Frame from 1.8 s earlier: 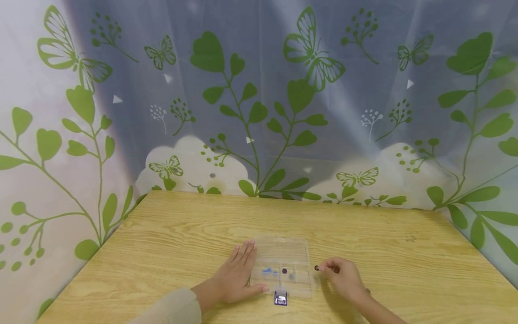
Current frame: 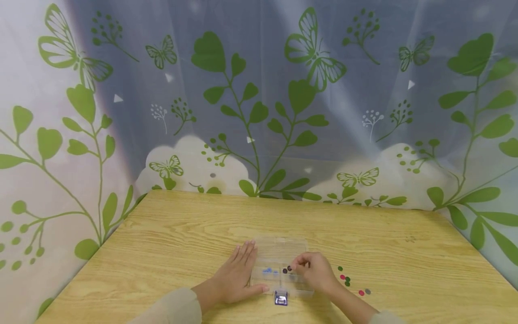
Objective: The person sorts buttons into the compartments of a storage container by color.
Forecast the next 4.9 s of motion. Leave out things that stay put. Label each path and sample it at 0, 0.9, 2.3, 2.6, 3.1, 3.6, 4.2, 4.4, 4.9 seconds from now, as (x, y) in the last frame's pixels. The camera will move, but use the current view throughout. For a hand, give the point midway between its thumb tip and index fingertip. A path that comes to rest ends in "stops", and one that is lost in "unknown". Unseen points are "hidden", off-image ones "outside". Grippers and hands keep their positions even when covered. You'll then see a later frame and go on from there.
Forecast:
right hand: (291, 262) (289, 266) (310, 257) (317, 257) (326, 263) (335, 267) (341, 270) stops

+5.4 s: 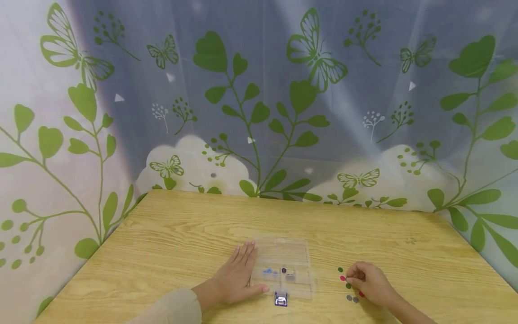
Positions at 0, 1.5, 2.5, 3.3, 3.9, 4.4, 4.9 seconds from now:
green button: (348, 278) (345, 273) (338, 265) (326, 263) (315, 263) (309, 265) (304, 268)
right hand: (342, 275) (344, 268) (338, 261) (327, 259) (316, 258) (310, 261) (306, 263)

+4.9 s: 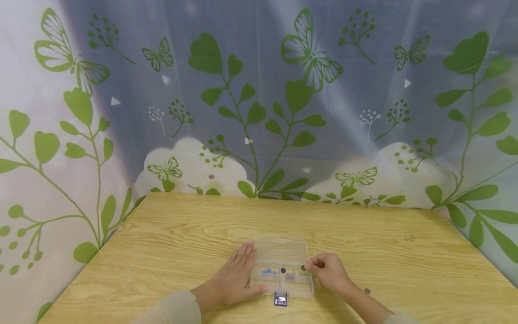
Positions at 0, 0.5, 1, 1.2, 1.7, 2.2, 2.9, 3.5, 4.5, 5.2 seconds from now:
right hand: (305, 263) (303, 264) (305, 262) (308, 260) (316, 260) (323, 262) (333, 266) (339, 272) (343, 278) (344, 278)

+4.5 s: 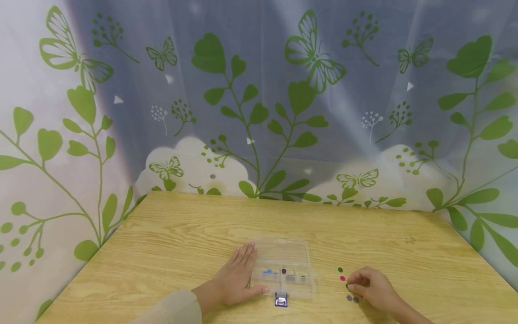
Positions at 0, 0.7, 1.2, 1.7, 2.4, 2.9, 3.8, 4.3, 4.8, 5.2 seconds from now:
green button: (348, 286) (349, 286) (348, 284) (347, 279) (345, 276) (340, 272) (322, 267) (313, 267) (305, 267) (302, 269)
right hand: (344, 279) (344, 279) (344, 279) (347, 275) (345, 271) (338, 269) (323, 263) (314, 263) (307, 263) (304, 264)

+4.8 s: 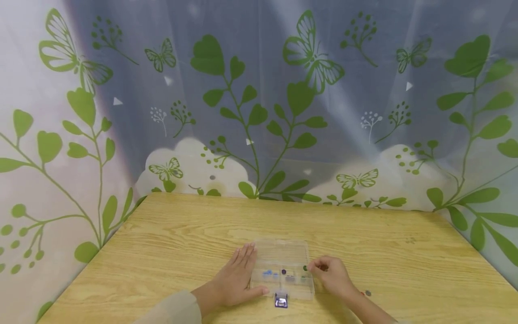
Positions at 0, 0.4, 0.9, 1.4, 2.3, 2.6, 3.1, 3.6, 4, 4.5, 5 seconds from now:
right hand: (307, 264) (303, 265) (305, 263) (314, 260) (330, 260) (334, 262) (337, 263) stops

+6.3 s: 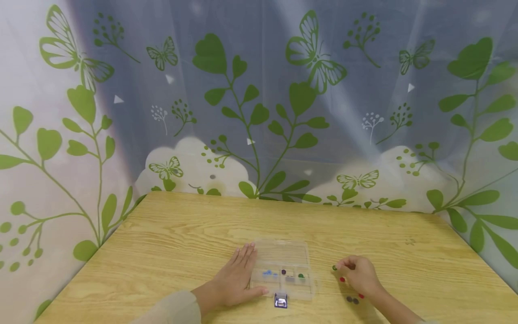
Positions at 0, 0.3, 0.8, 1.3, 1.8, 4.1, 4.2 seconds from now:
green button: (334, 267) (330, 269) (323, 267) (315, 266) (306, 269) (306, 275) (306, 275)
right hand: (334, 263) (330, 264) (324, 262) (316, 261) (307, 263) (321, 264) (322, 265)

